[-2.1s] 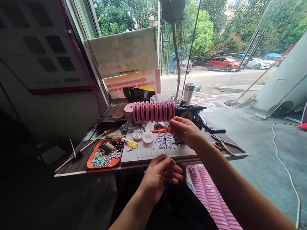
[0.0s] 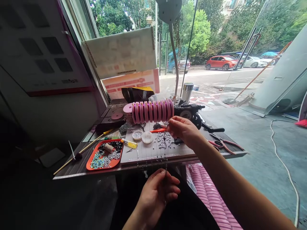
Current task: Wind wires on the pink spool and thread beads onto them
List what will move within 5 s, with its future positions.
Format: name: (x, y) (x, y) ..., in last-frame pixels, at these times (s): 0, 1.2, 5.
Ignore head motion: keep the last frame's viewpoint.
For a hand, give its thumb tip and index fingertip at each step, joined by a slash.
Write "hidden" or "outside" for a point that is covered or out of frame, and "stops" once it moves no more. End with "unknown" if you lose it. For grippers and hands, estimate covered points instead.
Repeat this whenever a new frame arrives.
left hand: (167, 170)/(169, 177) (172, 154)/(171, 160) (150, 103)/(152, 106)
right hand: (169, 120)/(171, 123) (168, 140)/(169, 143) (164, 104)/(161, 105)

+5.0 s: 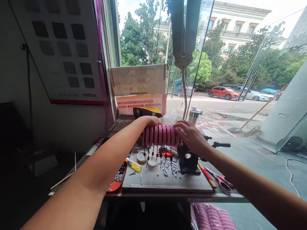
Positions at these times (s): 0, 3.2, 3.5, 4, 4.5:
left hand: (162, 125)/(163, 128) (169, 125)/(165, 130) stops
right hand: (177, 130)/(174, 130) (147, 139)/(147, 142) (147, 139)/(147, 143) (147, 139)/(146, 141) (157, 156)/(155, 161)

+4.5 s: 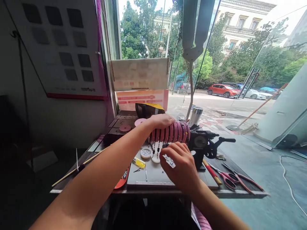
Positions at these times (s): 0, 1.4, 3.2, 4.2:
left hand: (176, 120)/(172, 124) (181, 121)/(174, 122) (184, 118)/(173, 118) (184, 120)/(174, 123)

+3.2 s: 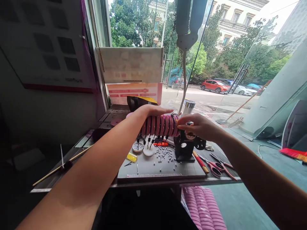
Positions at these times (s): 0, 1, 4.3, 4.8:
left hand: (175, 112)/(164, 112) (175, 114)/(165, 118) (177, 116)/(164, 120) unknown
right hand: (177, 127)/(178, 129) (177, 129)/(178, 130) (183, 135)/(181, 136) (182, 136)/(182, 139)

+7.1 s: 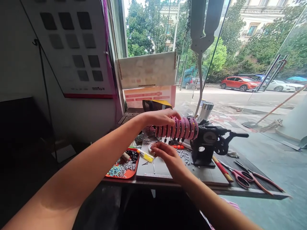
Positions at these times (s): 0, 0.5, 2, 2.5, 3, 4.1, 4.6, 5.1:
left hand: (171, 125)/(180, 121) (178, 124)/(180, 120) (190, 121)/(179, 125) (191, 116)/(178, 126) (191, 119)/(178, 128) (188, 117)/(174, 125) (187, 118)/(174, 125) (188, 115)/(176, 124)
right hand: (153, 149)/(152, 151) (155, 155)/(155, 156) (188, 135)/(188, 137) (190, 134)/(189, 138) (189, 135)/(189, 138) (172, 164)/(172, 171) (186, 132)/(185, 133) (185, 135)/(183, 136)

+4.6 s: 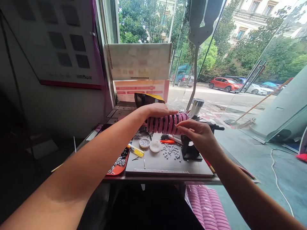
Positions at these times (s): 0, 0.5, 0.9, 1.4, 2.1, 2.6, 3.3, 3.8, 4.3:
right hand: (178, 128)/(176, 129) (176, 130)/(175, 132) (176, 131)/(174, 133) (176, 132)/(174, 134) (184, 154)/(183, 158) (184, 161)/(181, 164) (171, 127)/(169, 128) (172, 128)/(171, 132) (172, 128)/(172, 134)

